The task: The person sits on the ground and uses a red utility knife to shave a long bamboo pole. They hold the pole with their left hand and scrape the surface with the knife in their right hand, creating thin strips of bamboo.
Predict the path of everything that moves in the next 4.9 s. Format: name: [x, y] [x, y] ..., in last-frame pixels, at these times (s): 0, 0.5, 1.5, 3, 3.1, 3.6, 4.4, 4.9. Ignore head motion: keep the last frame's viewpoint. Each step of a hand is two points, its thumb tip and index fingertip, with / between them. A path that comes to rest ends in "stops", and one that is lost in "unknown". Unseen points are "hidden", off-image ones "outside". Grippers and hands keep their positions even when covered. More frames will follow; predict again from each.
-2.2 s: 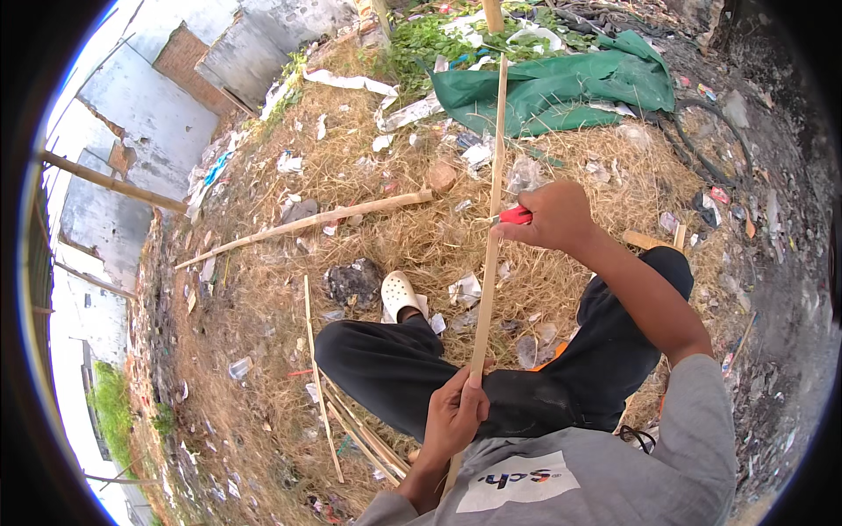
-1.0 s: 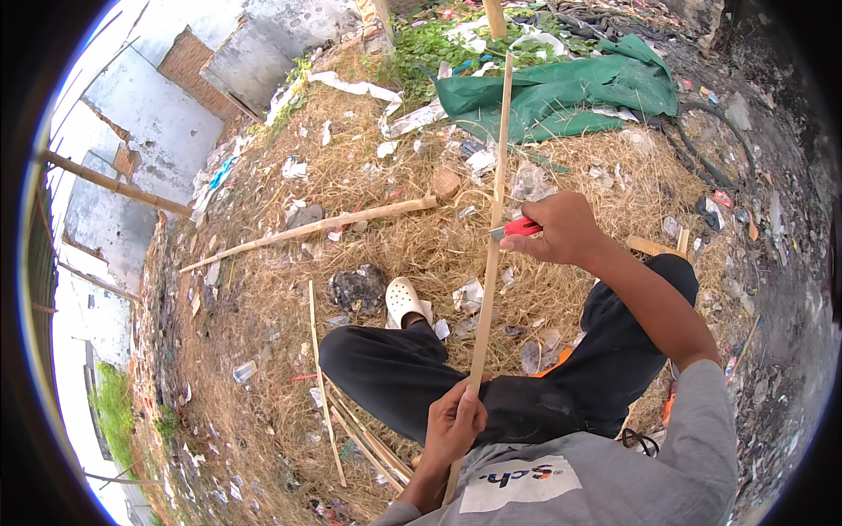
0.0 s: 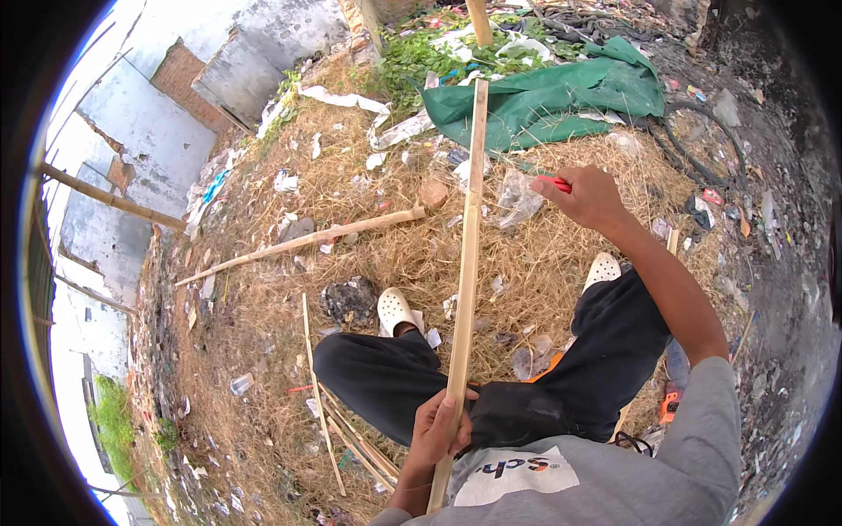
long flat bamboo strip: [466, 296] [474, 287] [478, 288] [505, 323] [514, 326] [456, 299] [471, 302] [467, 300]
red utility knife: [559, 184] [500, 268] [502, 244] [552, 148] [569, 136] [492, 279] [499, 256] [499, 240]
left hand: [446, 394]/[473, 394] [457, 372]/[481, 369] [465, 379]/[485, 377] [471, 414]/[490, 416] [470, 422]/[489, 425] [445, 382]/[466, 389] [457, 392]/[476, 399] [457, 387]/[474, 392]
right hand: [534, 188]/[569, 201] [482, 293]/[521, 269] [485, 266]/[527, 242] [520, 159]/[554, 172] [547, 132]/[577, 157] [474, 297]/[515, 278] [479, 273]/[521, 258] [480, 262]/[521, 242]

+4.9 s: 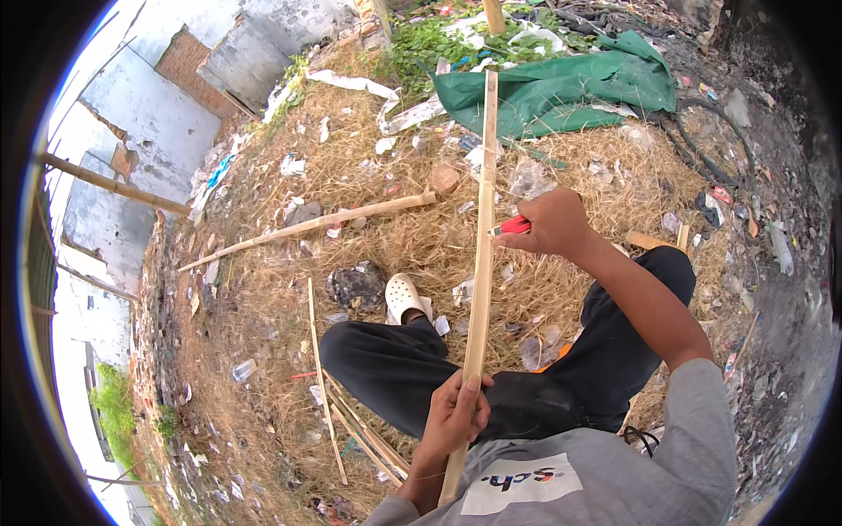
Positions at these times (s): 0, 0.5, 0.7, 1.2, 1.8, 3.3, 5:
long flat bamboo strip: [483, 287] [486, 295] [461, 309] [487, 276] [508, 255] [451, 254] [466, 259]
red utility knife: [516, 226] [523, 192] [591, 124] [516, 209] [552, 160] [493, 283] [497, 318]
left hand: [472, 376]/[488, 382] [474, 387]/[490, 393] [455, 412]/[474, 417] [473, 356]/[495, 358] [472, 403]/[483, 415] [487, 344]/[479, 339] [497, 347]/[489, 332]
right hand: [497, 248]/[537, 229] [511, 180]/[544, 182] [564, 110]/[588, 145] [488, 214]/[505, 234] [523, 145]/[533, 167] [477, 303]/[514, 274] [481, 346]/[512, 309]

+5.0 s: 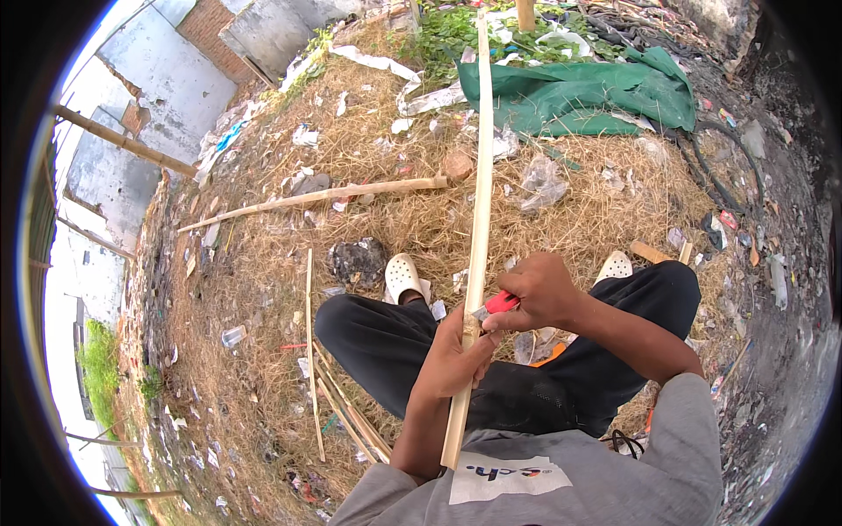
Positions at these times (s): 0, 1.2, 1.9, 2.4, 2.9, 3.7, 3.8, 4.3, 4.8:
long flat bamboo strip: [480, 239] [511, 257] [497, 265] [472, 239] [502, 231] [500, 245] [501, 256] [521, 255] [481, 212]
red utility knife: [503, 302] [542, 201] [592, 147] [507, 285] [537, 185] [541, 193] [545, 195] [605, 155] [521, 267]
left hand: [500, 331]/[494, 316] [498, 388]/[495, 372] [464, 416]/[458, 406] [487, 349]/[484, 333] [501, 366]/[491, 354] [488, 383]/[479, 372] [484, 396]/[473, 385] [466, 419]/[458, 409] [499, 325]/[492, 296]
right hand: [483, 329]/[518, 295] [518, 214]/[556, 211] [566, 137]/[593, 166] [486, 319]/[522, 282] [507, 206]/[545, 201] [511, 221]/[558, 209] [522, 208]/[565, 197] [579, 149]/[605, 163] [502, 293]/[539, 262]

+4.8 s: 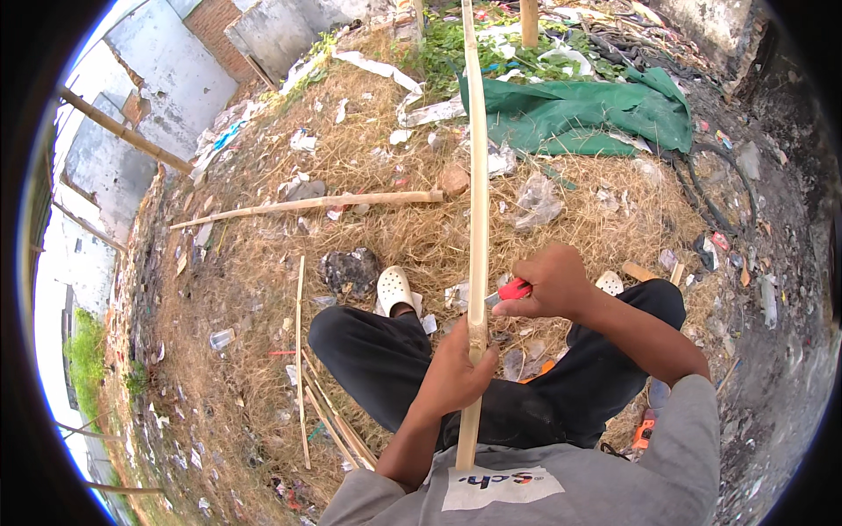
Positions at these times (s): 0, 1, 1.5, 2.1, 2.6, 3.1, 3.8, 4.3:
long flat bamboo strip: [479, 234] [501, 250] [511, 267] [499, 261] [466, 231] [483, 241] [500, 261] [501, 264]
red utility knife: [516, 289] [533, 256] [562, 188] [557, 219] [503, 302] [517, 262] [534, 231] [548, 197]
left hand: [492, 346]/[486, 316] [499, 387]/[496, 371] [488, 413]/[492, 387] [486, 382]/[483, 362] [482, 339]/[479, 315] [490, 351]/[489, 321] [488, 395]/[488, 370] [478, 417]/[480, 385]
right hand: [496, 314]/[534, 285] [512, 275]/[552, 251] [541, 198]/[577, 195] [533, 229]/[569, 231] [487, 329]/[522, 294] [498, 288]/[540, 262] [512, 251]/[556, 234] [525, 211]/[564, 202]

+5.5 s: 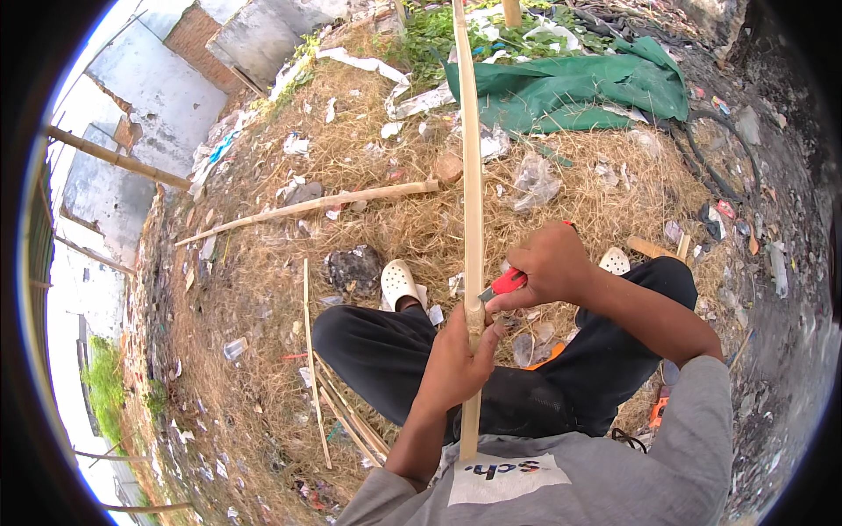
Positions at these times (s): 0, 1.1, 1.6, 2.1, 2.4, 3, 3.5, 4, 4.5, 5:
long flat bamboo strip: [474, 226] [478, 233] [504, 254] [517, 244] [517, 167] [411, 240] [448, 254] [468, 241] [461, 244] [505, 259]
red utility knife: [509, 281] [516, 219] [554, 152] [569, 165] [541, 131] [518, 162] [525, 181] [486, 263] [489, 249] [549, 142]
left hand: [499, 326]/[487, 313] [495, 364]/[486, 354] [493, 406]/[484, 398] [494, 390]/[489, 379] [536, 307]/[506, 273] [350, 325]/[332, 279] [449, 303]/[466, 314] [454, 295]/[480, 293] [454, 310]/[464, 299] [472, 375]/[485, 364]
right hand: [496, 308]/[535, 274] [494, 241]/[539, 219] [529, 162]/[566, 162] [545, 157]/[557, 190] [506, 139]/[527, 164] [534, 167]/[531, 161] [499, 203]/[541, 188] [470, 285]/[512, 261] [474, 275]/[516, 242] [525, 149]/[561, 153]

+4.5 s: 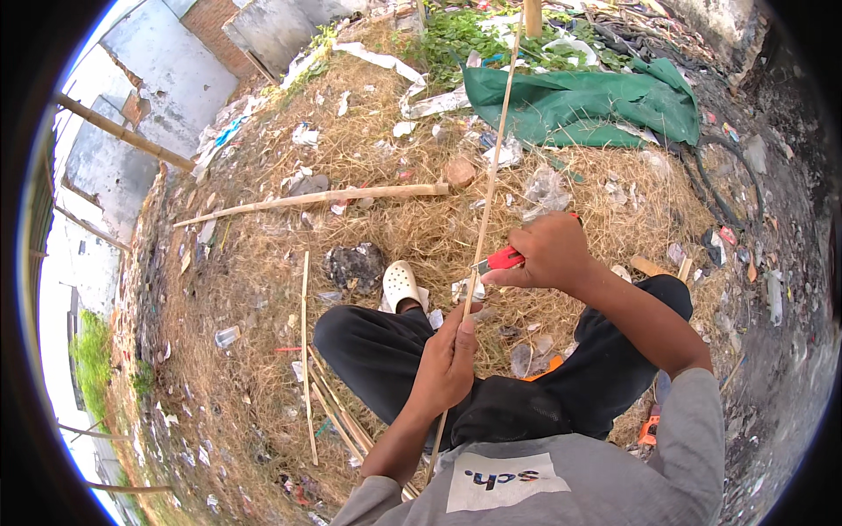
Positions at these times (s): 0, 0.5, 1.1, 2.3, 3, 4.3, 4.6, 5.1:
long flat bamboo strip: [479, 252] [520, 271] [528, 284] [530, 216] [552, 212] [546, 210] [536, 215] [557, 260]
red utility knife: [505, 259] [571, 157] [628, 136] [545, 238] [560, 244] [554, 247] [551, 239] [610, 151]
left hand: [468, 318]/[477, 308] [480, 385]/[492, 373] [463, 416]/[475, 410] [518, 301]/[524, 288] [527, 291]/[556, 294] [521, 296]/[545, 296] [525, 308]/[538, 301] [515, 375]/[525, 362]
right hand: [489, 284]/[532, 254] [548, 161]/[581, 168] [614, 129]/[638, 150] [527, 251]/[570, 235] [542, 270]/[581, 243] [537, 271]/[578, 245] [537, 253]/[578, 229] [586, 150]/[615, 165]

